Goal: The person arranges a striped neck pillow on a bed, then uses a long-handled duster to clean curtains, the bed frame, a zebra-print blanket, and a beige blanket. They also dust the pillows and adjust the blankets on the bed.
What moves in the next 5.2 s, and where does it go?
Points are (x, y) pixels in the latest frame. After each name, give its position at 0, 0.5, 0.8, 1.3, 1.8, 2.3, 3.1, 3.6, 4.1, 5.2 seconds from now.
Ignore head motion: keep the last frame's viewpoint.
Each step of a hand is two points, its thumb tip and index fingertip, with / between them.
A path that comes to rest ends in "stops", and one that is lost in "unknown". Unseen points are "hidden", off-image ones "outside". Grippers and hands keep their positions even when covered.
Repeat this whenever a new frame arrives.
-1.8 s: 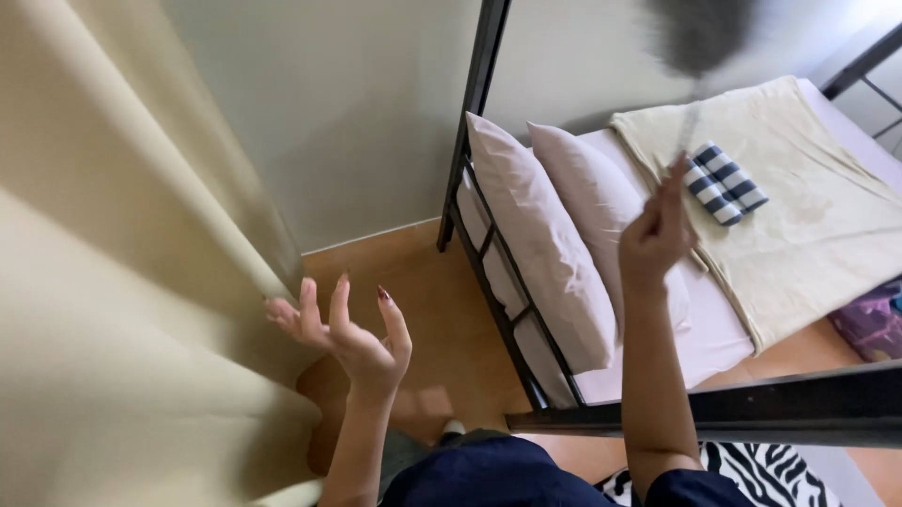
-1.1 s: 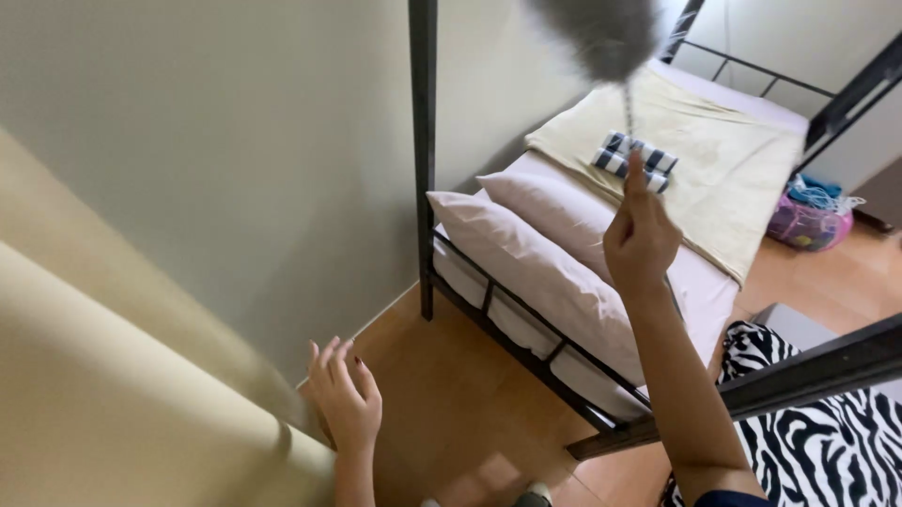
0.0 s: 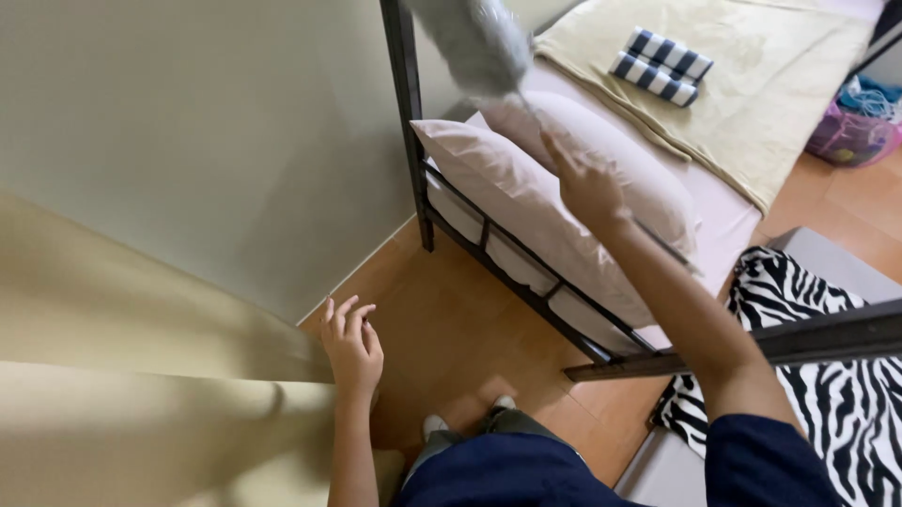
long-handled grey fluffy duster: (524, 101) (519, 20) (475, 140) (439, 95) (453, 246) (526, 302) (571, 388) outside (631, 424) (729, 415)
left hand: (367, 321)/(372, 306) (404, 317)/(409, 304) (398, 322)/(406, 312) (347, 280)/(356, 273) (342, 293)/(351, 288) (355, 315)/(364, 309) (416, 335)/(424, 335) (586, 361)/(603, 352) (751, 301)/(732, 283) (810, 319)/(787, 265)
right hand: (566, 164)/(550, 130) (554, 97)/(534, 55) (526, 163)/(499, 143) (467, 155)/(456, 129) (482, 280)/(472, 267) (548, 316)/(553, 315) (598, 443)/(586, 411) outside (593, 471)/(611, 457) (683, 471)/(704, 456)

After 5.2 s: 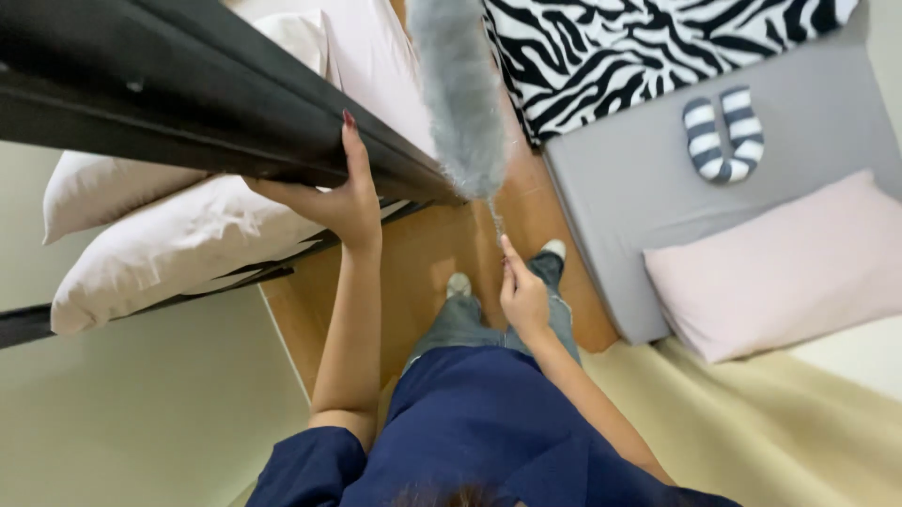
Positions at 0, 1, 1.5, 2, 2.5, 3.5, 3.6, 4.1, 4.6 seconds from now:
long-handled grey fluffy duster: (485, 183) (516, 224) (506, 215) (473, 165) (526, 170) (547, 152) (552, 129) (664, 98) (737, 55)
left hand: (346, 124)/(239, 149) (363, 121)/(268, 184) (368, 131)/(276, 193) (366, 135)/(274, 200) (360, 135)/(272, 206) (458, 154)/(455, 159) (456, 153)/(455, 159) (491, 125)/(491, 133) (517, 113)/(514, 120)
right hand: (507, 264)/(506, 236) (535, 230)/(525, 223) (524, 223)/(514, 218) (515, 208)/(501, 185) (564, 220)/(550, 199) (576, 172)/(570, 169) (587, 157)/(585, 161) (673, 128)/(667, 135) (703, 90)/(707, 85)

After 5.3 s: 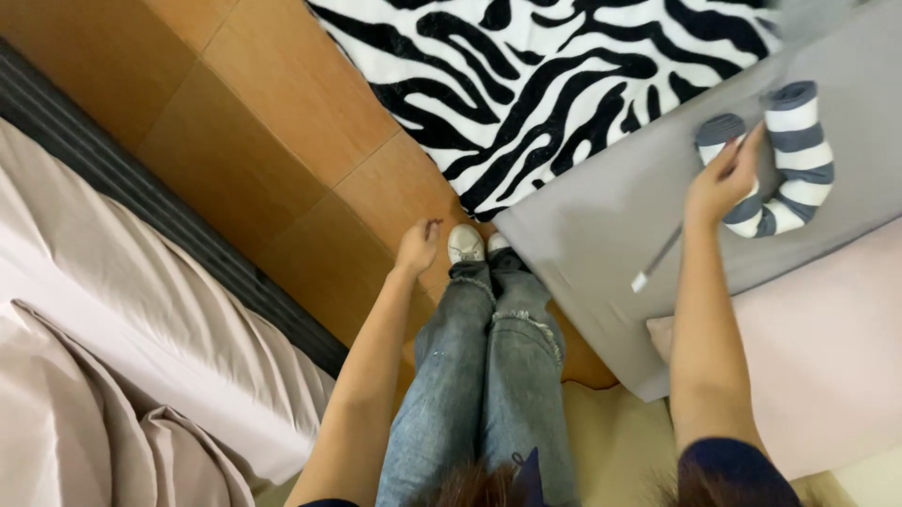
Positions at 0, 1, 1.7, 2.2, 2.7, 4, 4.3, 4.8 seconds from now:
long-handled grey fluffy duster: (768, 106) (400, 258) outside hidden hidden hidden hidden hidden
left hand: (435, 223)/(435, 221) (358, 217)/(409, 211) (40, 108)/(83, 104) outside outside unknown
right hand: (720, 142)/(746, 120) (515, 399)/(499, 342) outside unknown

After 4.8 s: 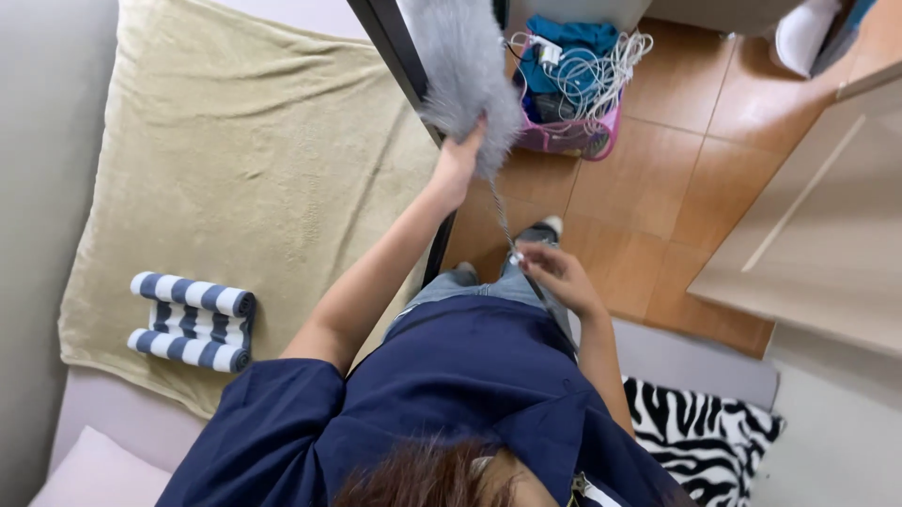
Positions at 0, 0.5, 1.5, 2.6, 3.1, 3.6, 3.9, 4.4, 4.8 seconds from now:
long-handled grey fluffy duster: (488, 166) (650, 31) outside outside (602, 99) (626, 49) outside outside outside
left hand: (484, 124)/(483, 122) (487, 62)/(488, 42) outside (337, 20)/outside (529, 100)/(483, 126) outside outside outside outside
right hand: (528, 263)/(520, 243) (653, 50)/(661, 16) outside outside (614, 113)/(600, 105) (715, 117)/(680, 120) (820, 1)/outside outside outside

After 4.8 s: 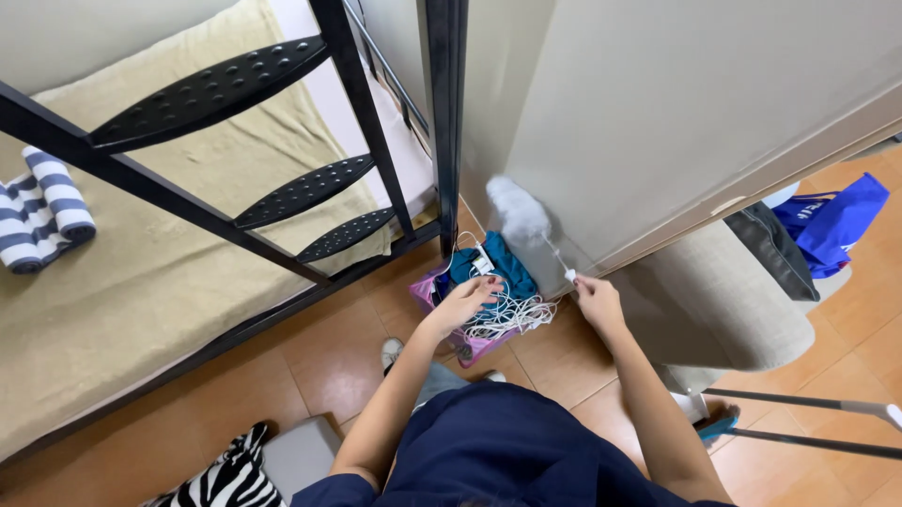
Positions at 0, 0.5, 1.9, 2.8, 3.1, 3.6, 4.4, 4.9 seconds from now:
long-handled grey fluffy duster: (544, 239) (643, 4) (601, 217) (605, 200) (567, 200) (527, 195) (514, 221) (537, 265)
left hand: (489, 283)/(500, 281) (487, 291)/(497, 288) (520, 317)/(529, 311) (498, 328)/(508, 319) (501, 326)/(511, 317) (491, 324)/(498, 313) (492, 328)/(500, 317) (481, 326)/(486, 314)
right hand: (580, 278)/(579, 273) (635, 39)/outside (656, 310)/(651, 282) (627, 247)/(621, 225) (590, 250)/(577, 230) (539, 209)/(535, 198) (523, 236)/(516, 234) (546, 284)/(542, 278)

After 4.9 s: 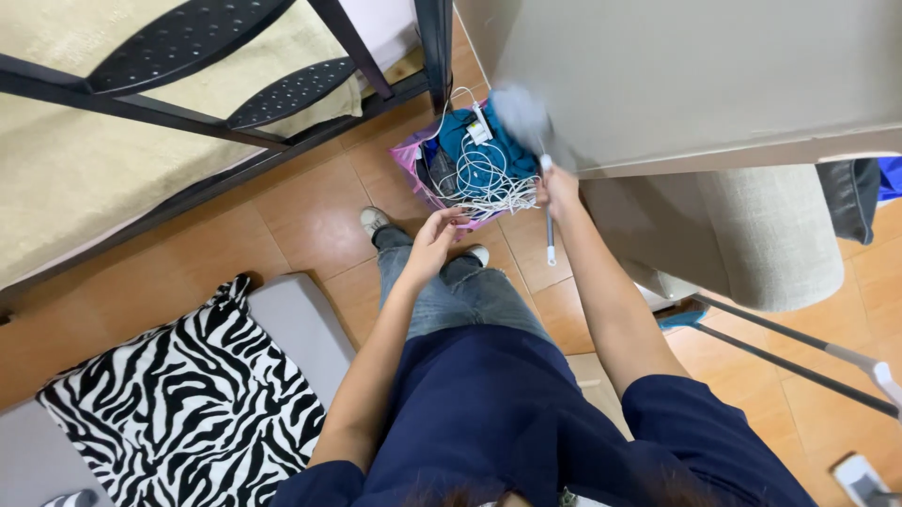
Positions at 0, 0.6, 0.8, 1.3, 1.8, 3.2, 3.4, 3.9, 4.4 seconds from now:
long-handled grey fluffy duster: (537, 144) (657, 53) (571, 146) (760, 103) (692, 166) (463, 186) (424, 256) (325, 236) (264, 180)
left hand: (453, 223)/(462, 209) (456, 214)/(468, 202) (462, 215)/(474, 203) (483, 211)/(496, 199) (472, 230)/(486, 218) (435, 215)/(447, 209) (425, 213)/(439, 213) (316, 295)/(311, 282) (304, 352)/(304, 341)
right hand: (543, 168)/(539, 161) (637, 145)/(652, 105) (599, 221)/(599, 197) (721, 233)/(730, 205) (692, 243)/(706, 211) (542, 275)/(539, 252) (513, 303)/(500, 282) (411, 223)/(406, 219) (305, 162)/(297, 159)

